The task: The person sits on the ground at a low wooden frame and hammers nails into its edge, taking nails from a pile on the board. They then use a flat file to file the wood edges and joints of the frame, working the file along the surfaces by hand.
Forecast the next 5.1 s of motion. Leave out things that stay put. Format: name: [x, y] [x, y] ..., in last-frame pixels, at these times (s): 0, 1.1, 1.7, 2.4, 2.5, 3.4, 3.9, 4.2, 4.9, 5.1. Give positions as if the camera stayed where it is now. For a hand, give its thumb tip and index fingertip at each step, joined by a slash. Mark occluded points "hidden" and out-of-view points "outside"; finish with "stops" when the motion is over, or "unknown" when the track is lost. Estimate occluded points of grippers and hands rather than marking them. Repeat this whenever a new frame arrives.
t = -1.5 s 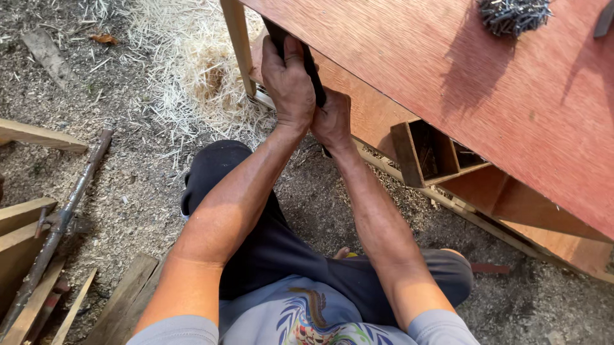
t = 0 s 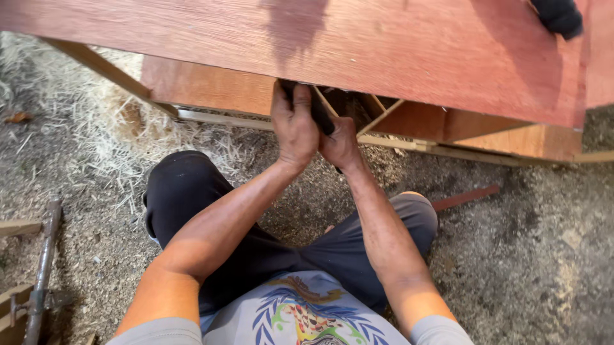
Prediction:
flat dark steel blade with black wrapped handle: [317, 110] [134, 47] [173, 60] [256, 84] [270, 87] [376, 121] [438, 141] [464, 146] [469, 136] [466, 136]
left hand: [297, 84]/[299, 78] [76, 16]/[96, 13] [117, 30]/[130, 27] [217, 57]/[224, 55] [236, 60]/[240, 57] [376, 94]/[372, 86] [417, 151]/[403, 137] [431, 159]/[422, 151] [441, 146]/[431, 138] [436, 145]/[427, 136]
right hand: [310, 121]/[314, 128] [133, 71]/[159, 78] [180, 81]/[203, 86] [256, 101]/[266, 106] [267, 105]/[277, 110] [358, 132]/[358, 132] [456, 144]/[426, 140] [491, 143]/[466, 141] [496, 130]/[468, 130] [494, 129]/[467, 127]

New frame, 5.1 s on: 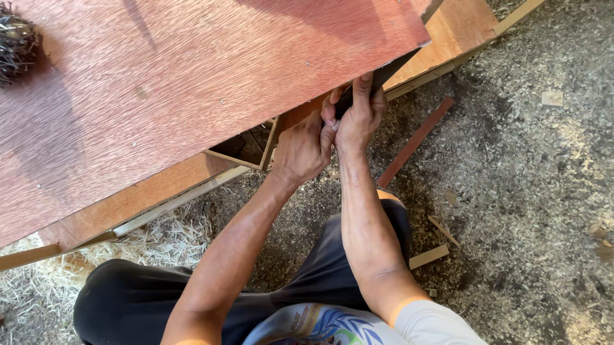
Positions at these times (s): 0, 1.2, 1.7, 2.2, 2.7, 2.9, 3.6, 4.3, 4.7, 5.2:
flat dark steel blade with black wrapped handle: [353, 94] [252, 148] [356, 99] [342, 99] [282, 126] [242, 146] [192, 167] [157, 179] [162, 172] [276, 121]
left hand: [334, 121]/[325, 114] [252, 168]/[243, 144] [339, 124]/[326, 125] [326, 128]/[316, 124] [268, 153]/[263, 135] [236, 171]/[229, 151] [189, 199]/[187, 192] [165, 213]/[167, 190] [118, 185]/[152, 173] [248, 118]/[268, 121]
right hand: [368, 74]/[348, 86] [260, 134]/[247, 142] [387, 74]/[359, 79] [359, 73]/[337, 89] [286, 105]/[272, 120] [243, 126]/[234, 142] [159, 168]/[159, 185] [132, 196]/[146, 195] [138, 179]/[141, 162] [263, 118]/[263, 122]

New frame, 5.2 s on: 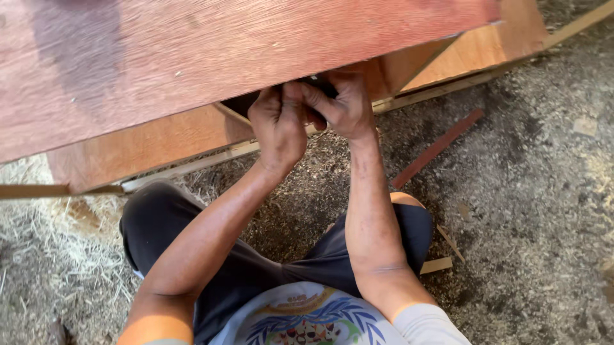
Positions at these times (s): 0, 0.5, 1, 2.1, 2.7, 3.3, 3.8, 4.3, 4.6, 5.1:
flat dark steel blade with black wrapped handle: [317, 90] [397, 89] [396, 73] [265, 110] [123, 150] outside [25, 151] [170, 118] [281, 93] [351, 115]
left hand: [290, 80]/[307, 90] [408, 76]/[393, 70] [381, 95]/[369, 87] [253, 136]/[252, 117] [92, 165]/[90, 141] outside outside [125, 113]/[135, 101] [249, 78]/[254, 71] [334, 79]/[342, 76]
right hand: [304, 84]/[301, 91] [427, 62]/[400, 70] [440, 48]/[401, 66] [271, 91]/[254, 107] [99, 146]/[106, 143] outside [20, 159]/[9, 138] [162, 125]/[154, 104] [265, 89]/[263, 75] [341, 135]/[341, 135]

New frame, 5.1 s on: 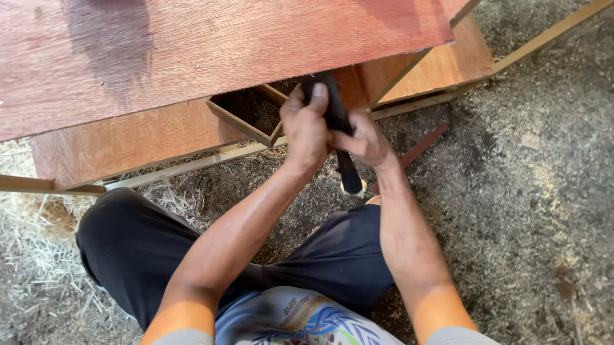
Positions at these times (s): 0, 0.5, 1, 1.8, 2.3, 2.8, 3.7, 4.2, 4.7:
flat dark steel blade with black wrapped handle: [336, 117] [405, 148] [395, 90] [455, 78] [314, 92] [311, 71] [155, 42] [149, 104] [58, 130]
long reddish plywood strip: hidden hidden hidden [331, 49] [295, 59] [304, 56] [272, 56] [249, 52] [249, 52]
left hand: [322, 85]/[328, 83] [352, 119]/[368, 122] [336, 43]/[315, 36] [326, 53]/[330, 36] [243, 63]/[237, 52] [102, 103]/[114, 76] [9, 99]/[22, 80] outside/[28, 92] outside
right hand: [327, 134]/[327, 136] [410, 173]/[392, 161] [399, 103]/[389, 112] [452, 95]/[421, 114] [311, 105]/[323, 124] [311, 119]/[307, 132] [150, 136]/[185, 139] [134, 123]/[167, 118] [42, 150]/[81, 143]

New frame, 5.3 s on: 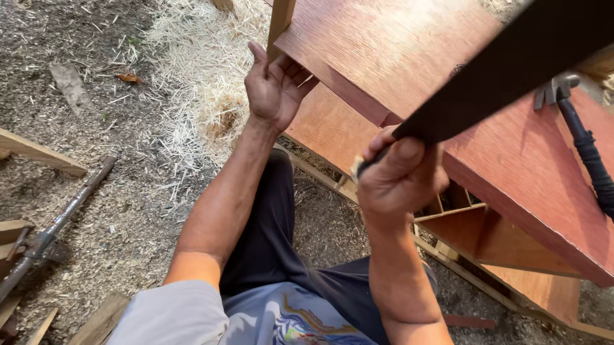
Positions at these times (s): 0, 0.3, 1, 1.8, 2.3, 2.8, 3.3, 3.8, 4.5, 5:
flat dark steel blade with black wrapped handle: [456, 105] [335, 112] [370, 134] [425, 86] [430, 97] [430, 97] [430, 97] [430, 97] [429, 101] [453, 66]
long reddish plywood strip: [485, 187] [485, 187] [485, 187] [485, 187] [478, 198] [498, 216] [442, 265] [398, 246] stops
short reddish plywood strip with pale underside: [326, 77] [324, 79] [325, 81] [350, 80] [379, 79] [379, 79] [355, 85] [342, 239] stops
left hand: [248, 45]/[308, 46] [255, 36]/[300, 42] [304, 64]/[312, 83] [358, 74]/[337, 69] [420, 178]/[442, 154] [440, 180]/[440, 169] [395, 107]/[399, 93] [392, 207]/[400, 195] [420, 114]/[412, 97] [456, 43]/[434, 48]
right hand: [383, 143]/[380, 153] [333, 121]/[341, 132] [368, 144]/[370, 156] [414, 79]/[440, 78] [450, 194]/[487, 183] [473, 199]/[473, 205] [420, 227]/[431, 213] [449, 166]/[461, 158] [431, 127]/[457, 124] [475, 138]/[474, 136]

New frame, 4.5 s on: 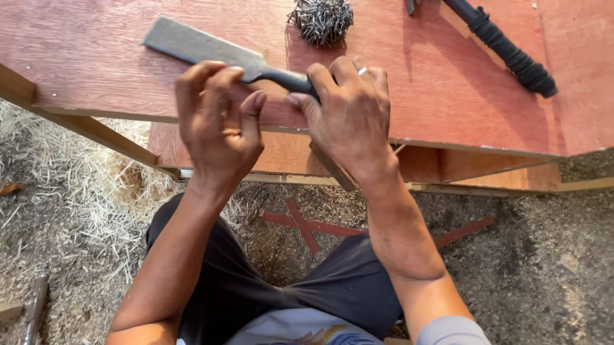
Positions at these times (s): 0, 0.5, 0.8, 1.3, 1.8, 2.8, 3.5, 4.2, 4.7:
flat dark steel blade with black wrapped handle: [261, 70] [177, 49] [69, 26] hidden hidden hidden hidden hidden hidden
left hand: [260, 91]/[237, 76] [158, 11]/[164, 26] [45, 5]/[71, 40] unknown
right hand: [283, 98]/[312, 76] [259, 137]/[282, 118] [198, 188]/[220, 76] unknown

